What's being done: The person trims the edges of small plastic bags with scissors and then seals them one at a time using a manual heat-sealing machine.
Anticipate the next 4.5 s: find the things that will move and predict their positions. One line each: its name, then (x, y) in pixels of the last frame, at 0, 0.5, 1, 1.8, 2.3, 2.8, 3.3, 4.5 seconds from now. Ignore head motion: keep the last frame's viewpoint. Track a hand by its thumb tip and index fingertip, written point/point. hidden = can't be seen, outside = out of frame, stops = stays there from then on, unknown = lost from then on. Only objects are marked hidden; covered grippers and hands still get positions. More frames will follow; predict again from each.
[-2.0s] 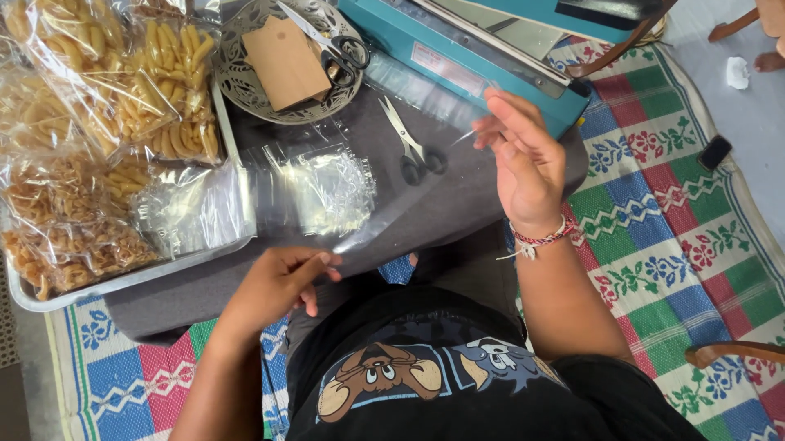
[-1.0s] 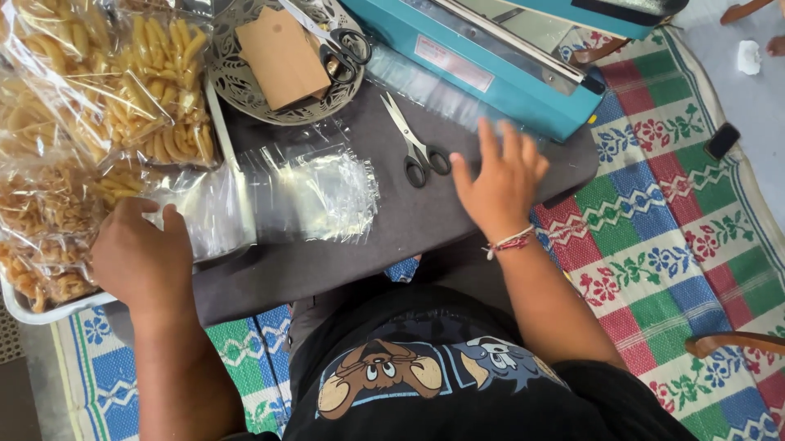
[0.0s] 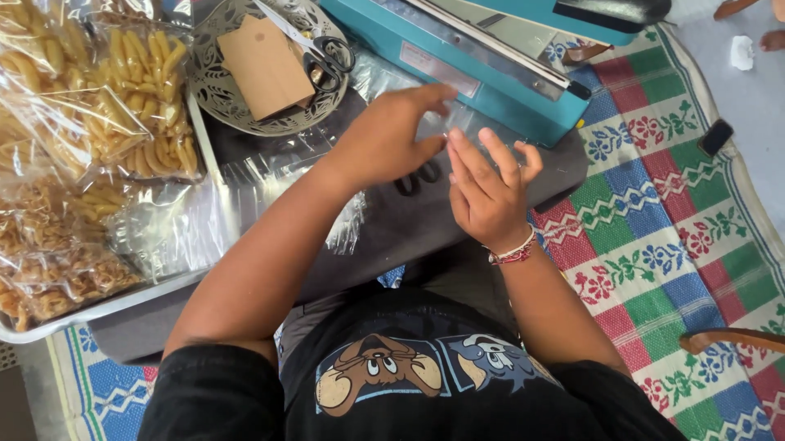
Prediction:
teal heat sealer lever with black grip: (558, 17) (558, 17) (558, 17) (558, 17) (558, 17) (558, 17) (558, 17) (491, 12)
left hand: (443, 140)/(455, 91) (458, 93)/(471, 97) (457, 83)/(468, 81) (469, 89)/(469, 79) (468, 92)/(461, 93) (458, 78)/(462, 83) (450, 76)/(451, 89) (443, 86)/(438, 102)
right hand: (460, 169)/(446, 145) (487, 152)/(484, 130) (480, 162)/(475, 147) (478, 164)/(474, 151) (475, 167)/(475, 130) (521, 107)/(504, 78) (587, 45)/(598, 14) (566, 52)/(566, 34)

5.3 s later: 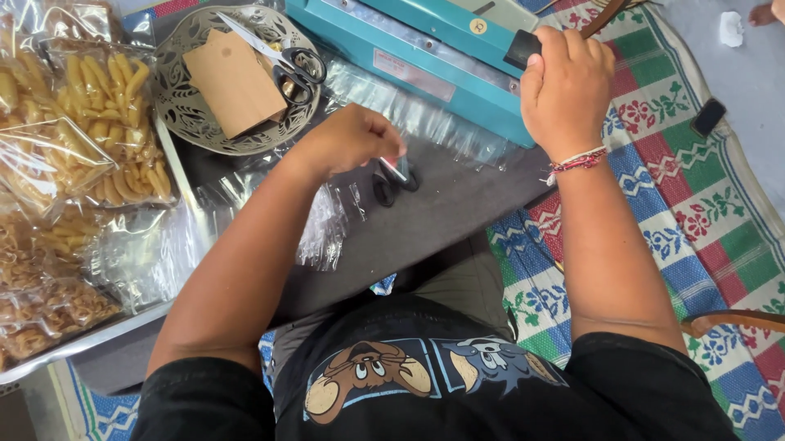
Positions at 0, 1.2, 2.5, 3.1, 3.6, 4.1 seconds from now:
teal heat sealer lever with black grip: (464, 25) (476, 9) (503, 5) (503, 5) (493, 0) (466, 16)
small clear plastic bag: (392, 169) (386, 215) (390, 136) (424, 122) stops
left hand: (395, 151)/(401, 158) (367, 202)/(375, 212) (365, 100)/(392, 106) (445, 79)/(459, 68) stops
right hand: (539, 61)/(539, 35) (557, 25)/outside (414, 154)/(389, 153) (472, 166)/(449, 152) (558, 12)/outside (538, 46)/(547, 23)

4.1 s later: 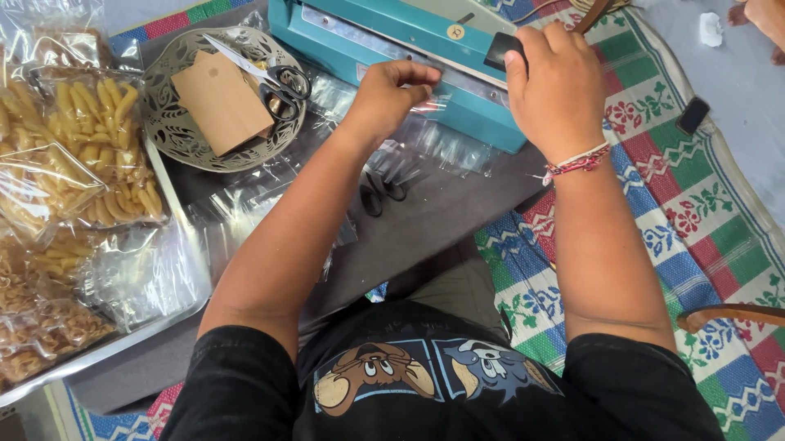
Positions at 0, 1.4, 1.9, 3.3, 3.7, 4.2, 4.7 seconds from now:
teal heat sealer lever with black grip: (442, 31) (441, 43) (440, 39) (484, 39) stops
small clear plastic bag: (407, 132) (369, 219) (392, 199) (392, 180) (317, 223) (180, 264) (166, 271)
left hand: (425, 90)/(437, 79) (388, 190)/(390, 185) (372, 232)/(374, 229) (365, 232)/(370, 221) (266, 271)/(277, 263) (137, 279)/(136, 289) (130, 239)/(103, 234)
right hand: (513, 56)/(520, 34) (512, 65)/(516, 48) (513, 63)/(519, 45) (417, 94)/(429, 51) (404, 167)/(406, 127) (380, 191)/(377, 176) (385, 160)/(398, 166)

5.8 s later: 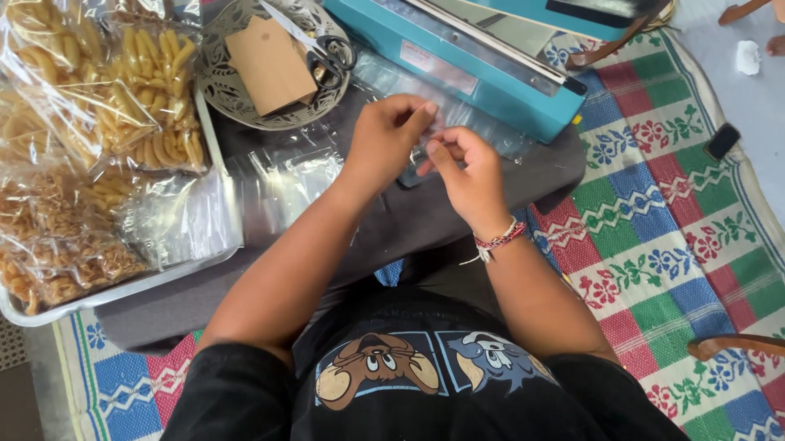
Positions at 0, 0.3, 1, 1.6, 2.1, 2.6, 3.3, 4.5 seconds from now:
teal heat sealer lever with black grip: (540, 12) (540, 12) outside (494, 16) (490, 17) (491, 18) (490, 17) outside
small clear plastic bag: (422, 145) (440, 124) (435, 125) (436, 124) (431, 132) (394, 180) (386, 189) (391, 175)
left hand: (433, 106)/(437, 112) (476, 65)/(471, 87) (469, 56)/(464, 73) (465, 61)/(464, 75) (464, 80)/(466, 87) (406, 165)/(408, 169) (377, 198)/(383, 213) (379, 190)/(392, 200)
right hand: (428, 143)/(425, 142) (465, 139)/(469, 119) outside (551, 40)/(557, 20) (550, 47)/(556, 29) (548, 49)/(554, 31) (550, 47)/(555, 30) (463, 113)/(468, 85)

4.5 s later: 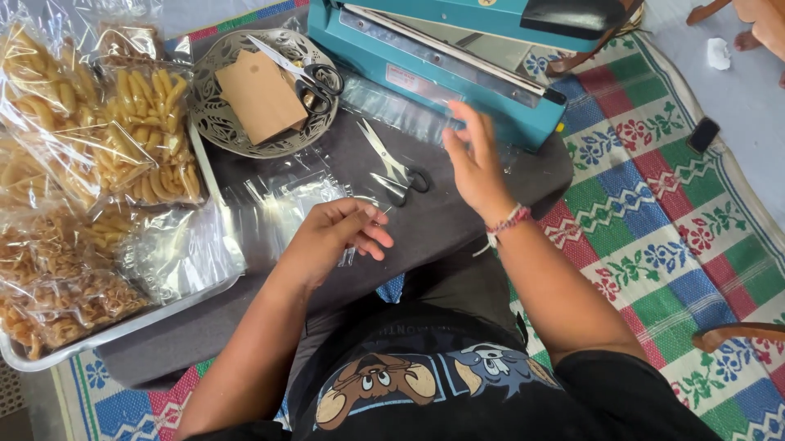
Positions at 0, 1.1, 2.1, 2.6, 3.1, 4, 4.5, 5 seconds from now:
teal heat sealer lever with black grip: (497, 17) (497, 17) (497, 17) (497, 17) (485, 26) (469, 38) stops
small clear plastic bag: (385, 196) (404, 162) (422, 152) (420, 144) (420, 142) (419, 144) (424, 141) (421, 148)
left hand: (374, 212)/(387, 220) (427, 113)/(436, 96) (446, 93)/(445, 99) (453, 82)/(453, 94) (453, 83)/(451, 93) (454, 81)/(448, 92) (452, 86)/(448, 101) (444, 90)/(447, 105)
right hand: (450, 132)/(452, 105) (393, 216)/(391, 205) (441, 217)/(432, 201) (456, 191)/(447, 175) unknown

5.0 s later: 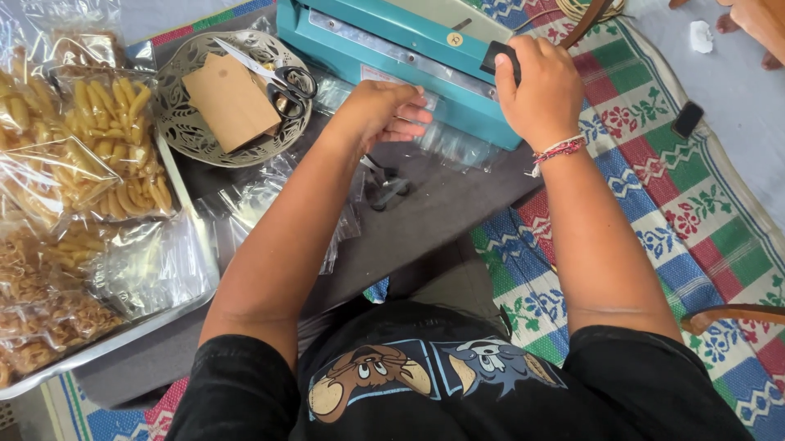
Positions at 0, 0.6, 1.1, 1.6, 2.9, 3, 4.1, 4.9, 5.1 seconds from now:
teal heat sealer lever with black grip: (442, 38) (444, 35) (460, 17) (472, 27) stops
small clear plastic bag: (400, 149) (405, 148) (402, 145) (422, 113) (345, 231) (296, 233) hidden hidden hidden
left hand: (420, 90)/(425, 104) (430, 85)/(430, 99) (427, 84)/(435, 91) (440, 48)/(457, 52) (350, 220)/(354, 217) (295, 218)/(305, 221) (186, 181)/(169, 172) (421, 88)/(427, 104) (419, 97)/(429, 102)
right hand: (506, 60)/(512, 55) (507, 53)/(516, 41) (520, 27)/(536, 10) (488, 98)/(500, 75) (433, 109)/(420, 75) (434, 121)/(423, 92) (406, 173)/(432, 135) (477, 112)/(479, 77) (513, 71)/(525, 35)

